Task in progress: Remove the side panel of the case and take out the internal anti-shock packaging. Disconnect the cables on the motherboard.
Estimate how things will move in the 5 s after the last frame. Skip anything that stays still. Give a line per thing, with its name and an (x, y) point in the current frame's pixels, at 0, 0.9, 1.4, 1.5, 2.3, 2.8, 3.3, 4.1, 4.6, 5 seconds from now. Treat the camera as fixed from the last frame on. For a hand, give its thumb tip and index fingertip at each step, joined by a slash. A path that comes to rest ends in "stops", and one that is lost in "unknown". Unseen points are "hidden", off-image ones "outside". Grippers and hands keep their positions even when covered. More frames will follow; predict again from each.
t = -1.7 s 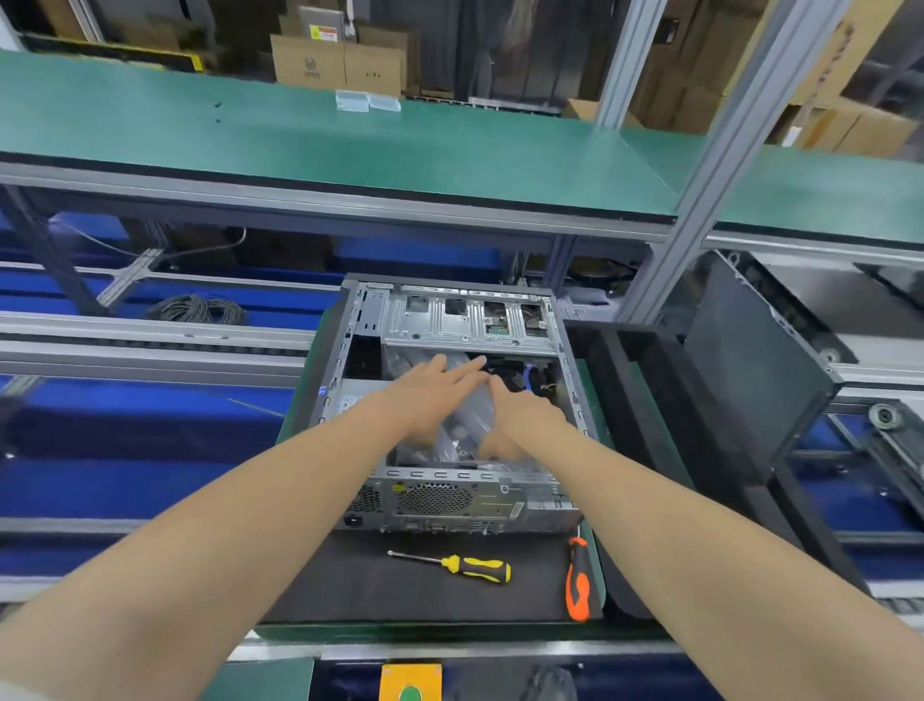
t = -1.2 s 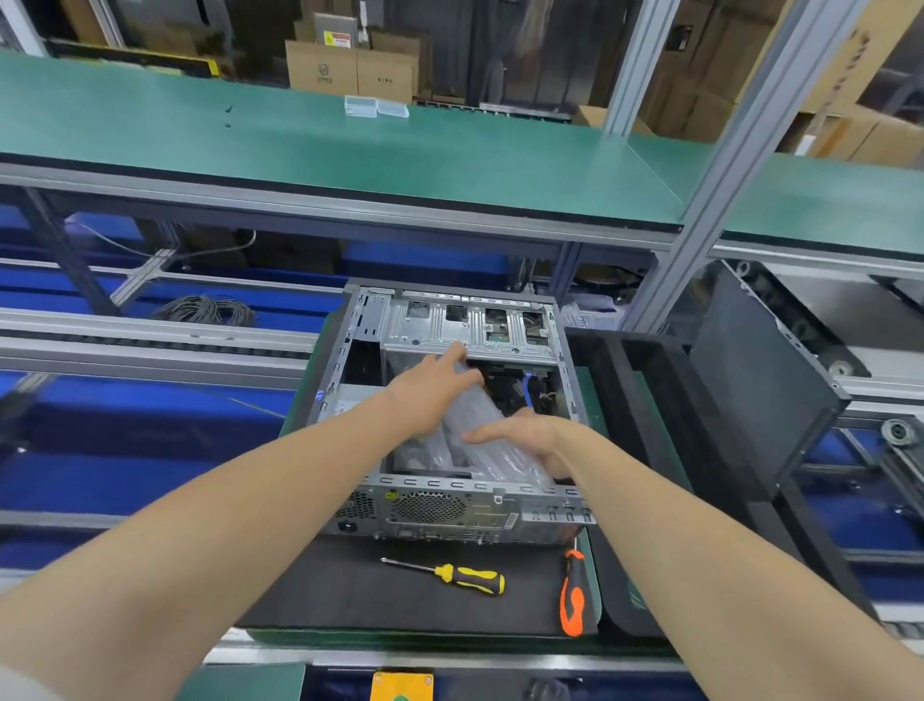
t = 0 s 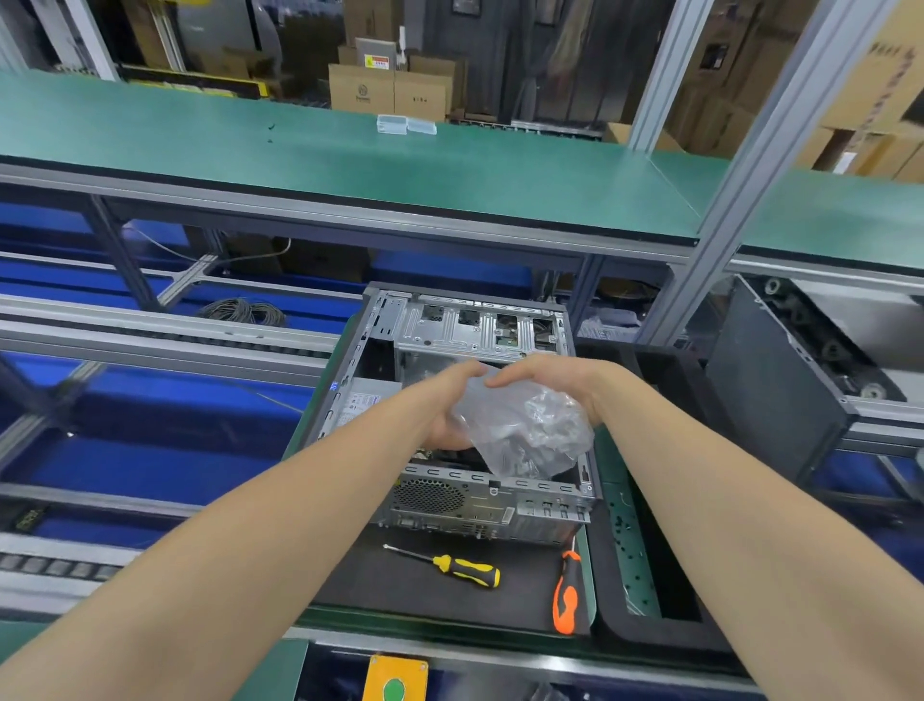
clear plastic air-cushion packaging: (513, 422) (574, 532) outside outside hidden hidden hidden hidden hidden hidden
blue SATA cable: (530, 393) (530, 393) (530, 393) (530, 393) (530, 393) (530, 393) (530, 393) (530, 393) (530, 393) (522, 425)
left hand: (500, 374)/(483, 405) (541, 468)/(532, 468) outside/(461, 666) outside unknown
right hand: (484, 391)/(488, 415) (559, 496)/(523, 513) outside/(470, 635) outside/(429, 690) unknown

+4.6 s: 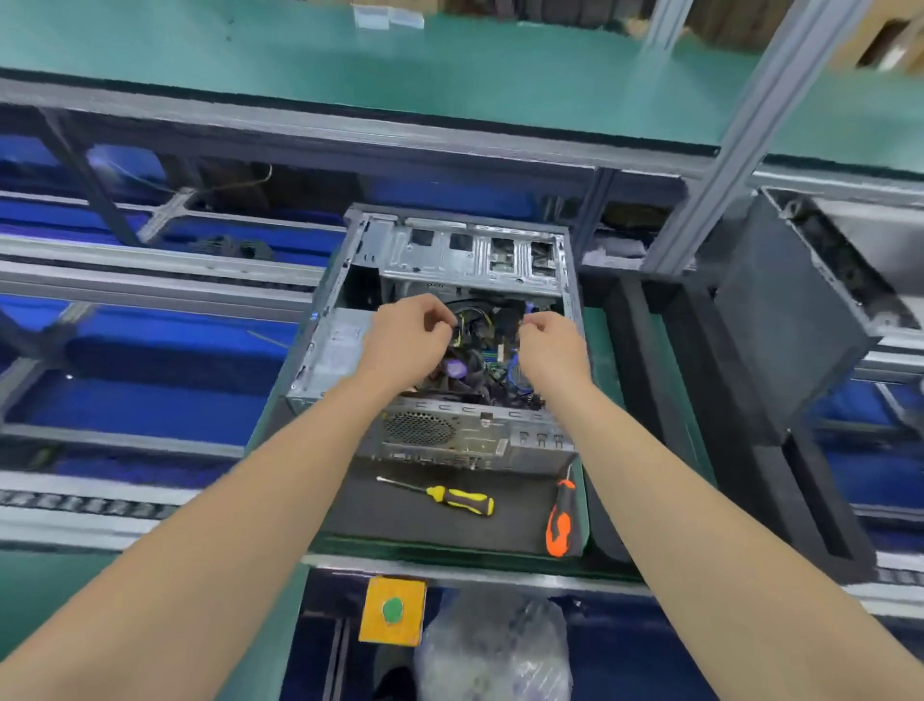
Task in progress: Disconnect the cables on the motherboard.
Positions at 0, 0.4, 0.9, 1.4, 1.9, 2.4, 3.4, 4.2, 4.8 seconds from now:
blue SATA cable: (514, 370) (516, 352) (516, 346) (512, 347) (512, 343) (532, 342) (509, 353) (514, 357) (511, 366)
left hand: (441, 324)/(456, 326) (494, 316)/(500, 316) (525, 317)/(526, 323) (533, 324)/(534, 320) (512, 329)/(524, 308) (547, 327)/(536, 317) (545, 305)/(534, 311) (510, 293)/(510, 316) (505, 309)/(512, 321)
right hand: (533, 328)/(517, 328) (539, 316)/(540, 322) (545, 309)/(526, 318) (538, 323)/(523, 329) (542, 314)/(520, 327) (567, 292)/(557, 324) (536, 331)/(517, 316) (539, 280)/(508, 313) (536, 322)/(511, 331)

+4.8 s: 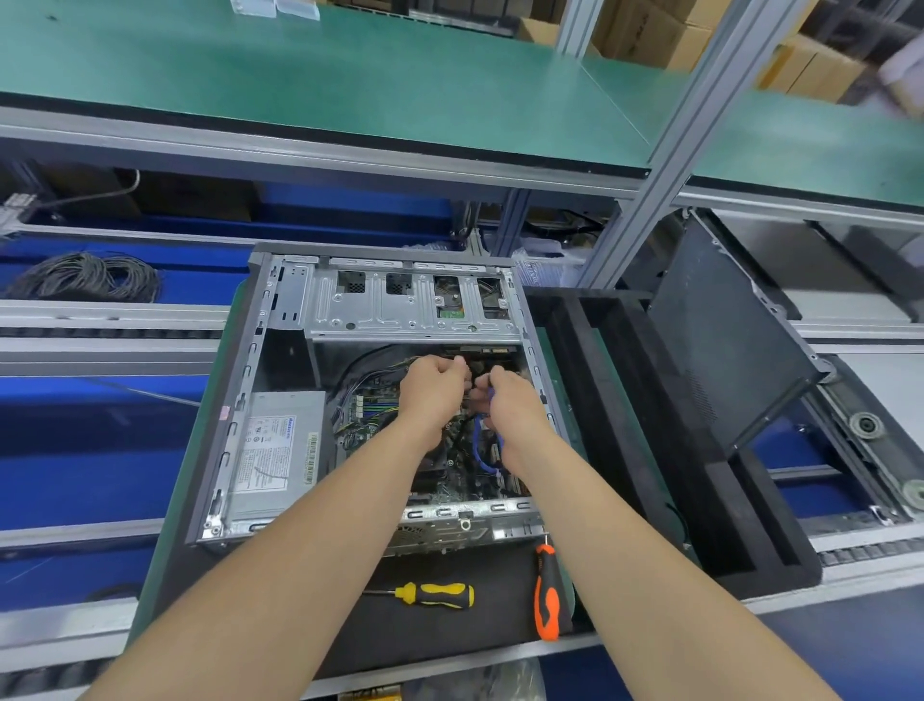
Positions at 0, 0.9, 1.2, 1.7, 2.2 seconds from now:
blue SATA cable: (476, 434) (509, 407) (452, 370) (416, 358) (452, 381)
left hand: (460, 364)/(468, 374) (499, 427)/(477, 442) (447, 389)/(446, 390) (436, 354)/(417, 411) (454, 415)/(445, 434)
right hand: (496, 375)/(470, 390) (520, 336)/(504, 338) (517, 336)/(502, 337) (497, 442)/(488, 426) (512, 438)/(502, 442)

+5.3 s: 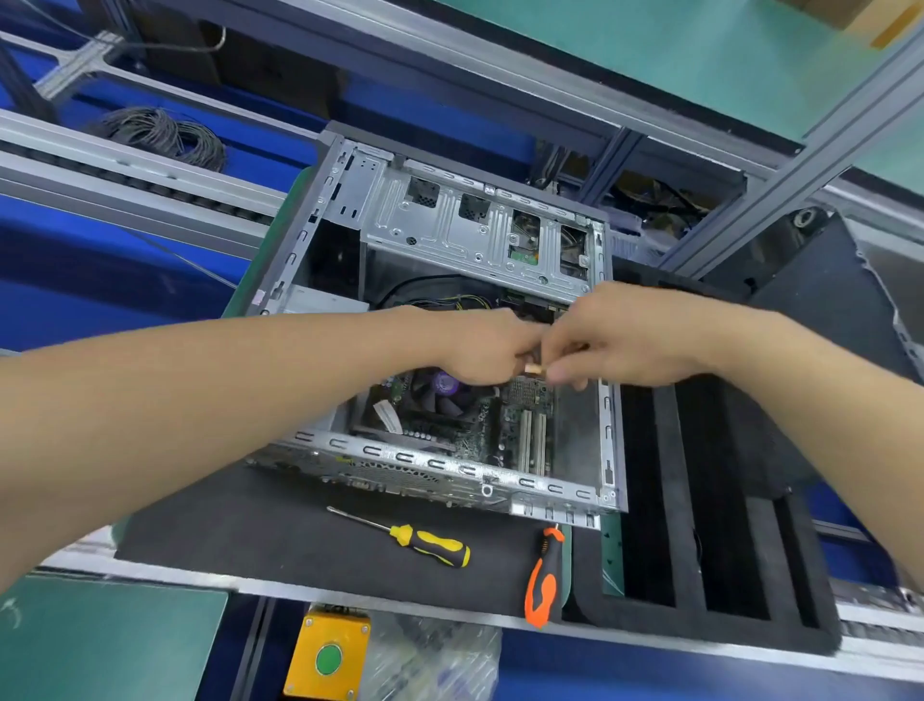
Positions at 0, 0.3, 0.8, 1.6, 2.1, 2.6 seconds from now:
blue SATA cable: hidden (479, 304) (513, 353) hidden hidden hidden
black cable with orange connector: (533, 369) (534, 317) (559, 419) stops
left hand: (520, 355)/(534, 358) (484, 317)/(511, 312) (518, 317)/(469, 341) (506, 374)/(505, 345) (506, 374)/(497, 363) (497, 375)/(507, 349)
right hand: (545, 378)/(564, 391) (548, 340)/(546, 314) (563, 399)/(572, 408) (551, 364)/(544, 363) (550, 360)/(544, 358) (553, 369)/(544, 354)

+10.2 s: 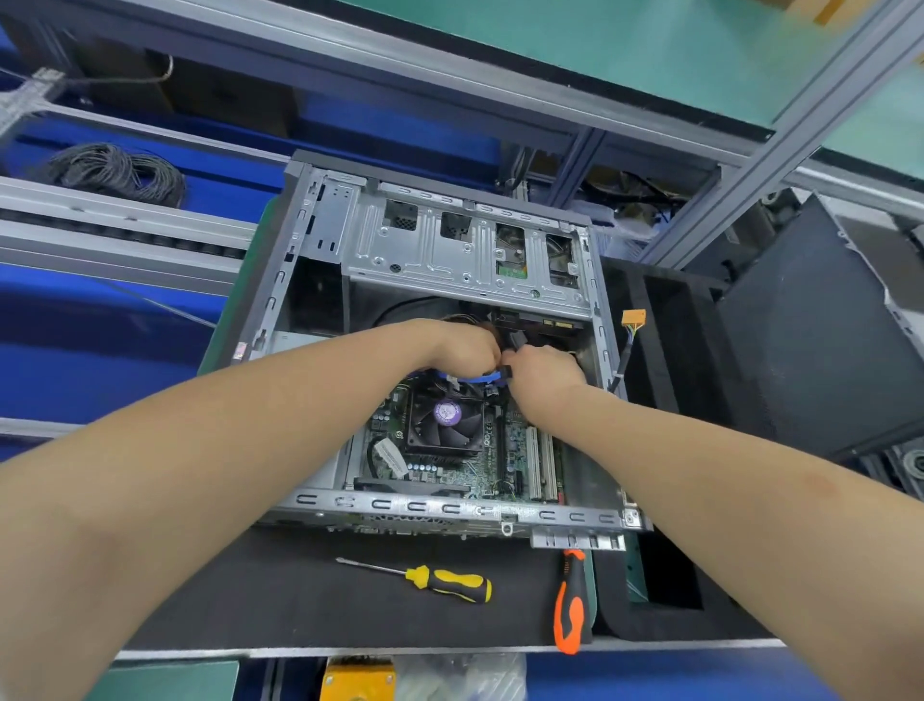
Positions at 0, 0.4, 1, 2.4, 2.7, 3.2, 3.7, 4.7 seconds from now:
blue SATA cable: (476, 377) (476, 374) (460, 363) (398, 378) hidden hidden hidden hidden
black cable with orange connector: (631, 327) (646, 330) (582, 370) stops
left hand: (470, 364)/(476, 381) (470, 358)/(484, 376) (445, 349)/(464, 375) (397, 332)/(446, 346) (409, 351)/(473, 339) (410, 352)/(441, 329) (405, 337)/(440, 321) (444, 326)/(459, 318)
right hand: (535, 380)/(513, 367) (540, 381)/(522, 359) (559, 438)/(549, 431) (494, 365)/(501, 379) (468, 350)/(475, 329) (465, 336)/(469, 332) (466, 339)/(475, 325) (488, 337)/(487, 353)

